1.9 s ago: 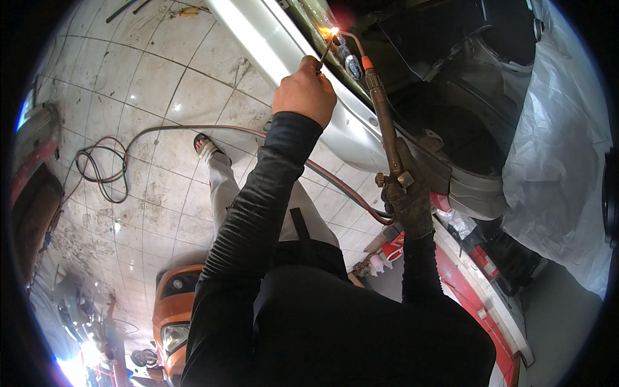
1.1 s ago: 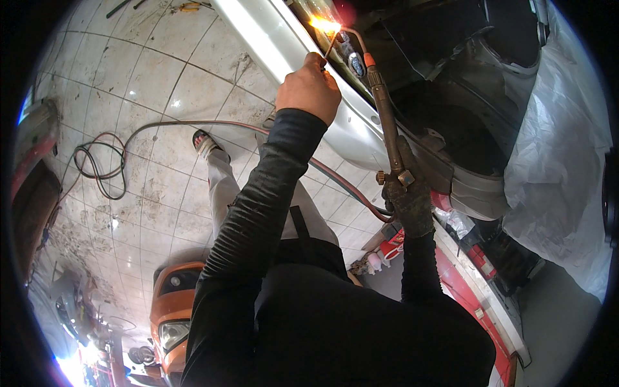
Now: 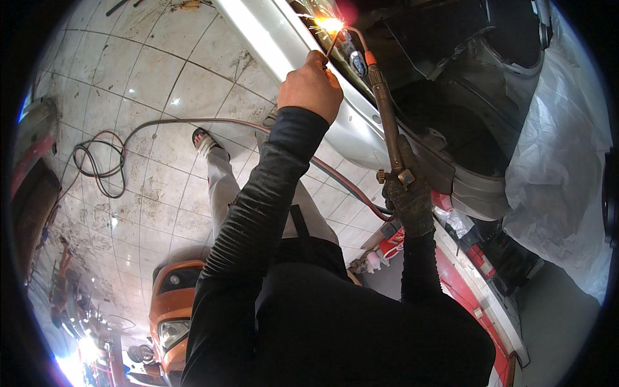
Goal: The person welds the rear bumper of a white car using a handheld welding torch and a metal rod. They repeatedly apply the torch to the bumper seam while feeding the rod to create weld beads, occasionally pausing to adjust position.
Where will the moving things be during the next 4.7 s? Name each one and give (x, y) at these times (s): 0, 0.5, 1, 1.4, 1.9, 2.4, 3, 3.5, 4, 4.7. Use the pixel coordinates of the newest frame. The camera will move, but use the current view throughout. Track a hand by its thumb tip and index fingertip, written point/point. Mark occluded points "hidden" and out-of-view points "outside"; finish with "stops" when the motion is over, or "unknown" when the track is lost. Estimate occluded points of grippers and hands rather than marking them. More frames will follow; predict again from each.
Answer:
gas welding torch with orange collar: (386, 112) (386, 113) (390, 110) (400, 99) (418, 181) (374, 246) (385, 231) (375, 222) (284, 290) (303, 225)
short dark metal rod: (330, 49) (330, 50) (330, 49) (330, 56) (319, 44) (322, 39) (235, 77) outside hidden hidden
left hand: (326, 73)/(322, 63) (326, 74)/(321, 63) (326, 73)/(325, 63) (328, 80)/(327, 69) (305, 57)/(304, 53) (309, 49)/(306, 45) (213, 101)/(214, 83) unknown
right hand: (392, 178)/(393, 154) (391, 179)/(390, 157) (392, 181)/(387, 169) (389, 178)/(391, 172) (383, 262)/(407, 219) (326, 304)/(359, 273) (342, 289)/(369, 256) (323, 277)/(352, 251) (225, 330)/(262, 310) (174, 300)/(243, 266)

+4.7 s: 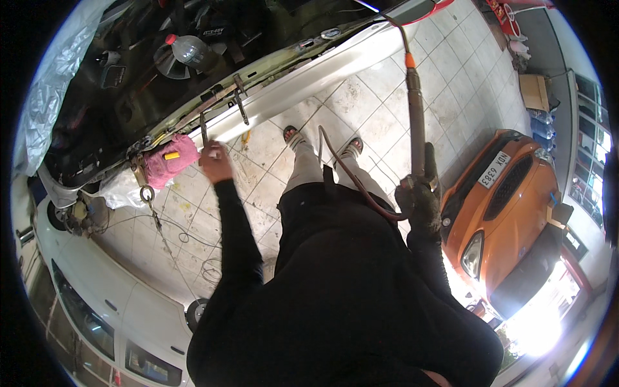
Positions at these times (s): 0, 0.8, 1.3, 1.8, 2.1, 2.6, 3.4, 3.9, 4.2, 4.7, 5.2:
gas welding torch with orange collar: (416, 114) (442, 131) (442, 147) (420, 166) (410, 188) (413, 179) (434, 174) (431, 110) (417, 82) (407, 61) (406, 62)
thin bent filler wire: hidden hidden hidden hidden hidden hidden (296, 216) (313, 169) (332, 146) (340, 143) (328, 109)
left hand: (219, 144)/(213, 139) (495, 342)/(506, 331) (297, 246)/(295, 249) (278, 189)/(279, 186) (350, 219)/(353, 216) (381, 211)/(383, 209) (301, 231)/(298, 224) (308, 185)/(300, 181) (317, 154)/(314, 153) (322, 148)/(323, 150) (326, 130)/(328, 132)
right hand: (412, 183)/(425, 150) (449, 181)/(448, 145) (444, 197)/(446, 160) (409, 223)/(420, 182) (403, 241)/(414, 195) (401, 232)/(413, 192) (441, 216)/(444, 183) (437, 168)/(433, 137) (436, 138)/(427, 106) (445, 101)/(426, 77) (441, 102)/(425, 73)

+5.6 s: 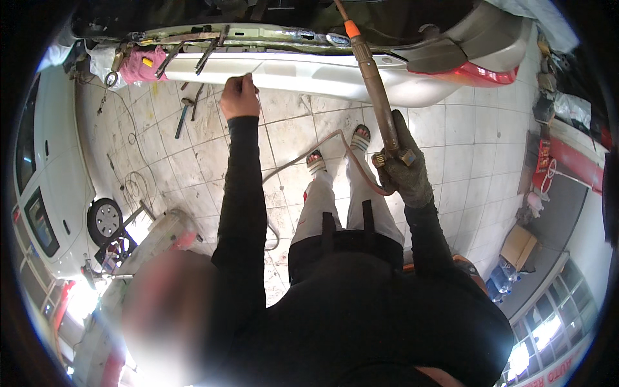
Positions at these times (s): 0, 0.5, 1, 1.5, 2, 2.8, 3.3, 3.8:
gas welding torch with orange collar: (375, 89) (364, 73) (358, 74) (374, 79) (359, 85) (350, 92) stops
thin bent filler wire: (259, 64) (278, 46) (262, 53) (262, 50) (266, 46) (270, 49) stops
left hand: (248, 76)/(250, 84) (262, 57)/(262, 64) (256, 70)/(255, 73) (258, 64)/(256, 64) (261, 75)/(265, 64) (274, 77)/(276, 71) (270, 74)/(271, 67) (266, 73)/(267, 67)
right hand: (382, 161)/(394, 119) (378, 130)/(385, 94) (356, 131)/(370, 97) (359, 131)/(376, 106) (353, 136)/(367, 108) (355, 139)/(362, 110) stops

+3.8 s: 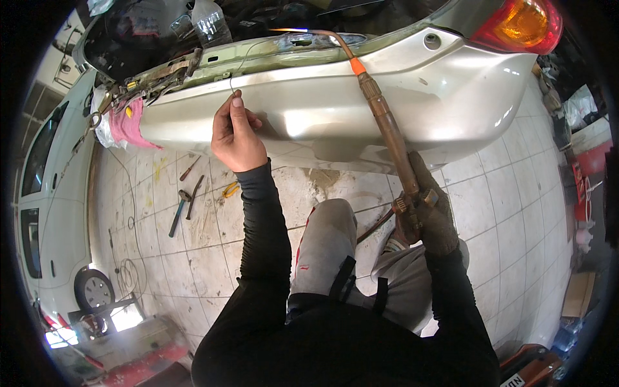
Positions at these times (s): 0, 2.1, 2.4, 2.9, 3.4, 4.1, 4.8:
thin bent filler wire: (245, 51) (245, 64) (248, 53) stops
right hand: (414, 207)/(409, 160) (420, 199)/(415, 159) (417, 195)/(415, 155) (417, 195)/(414, 157) (422, 193)/(415, 155) (425, 194)/(416, 154) (421, 190)/(414, 156)

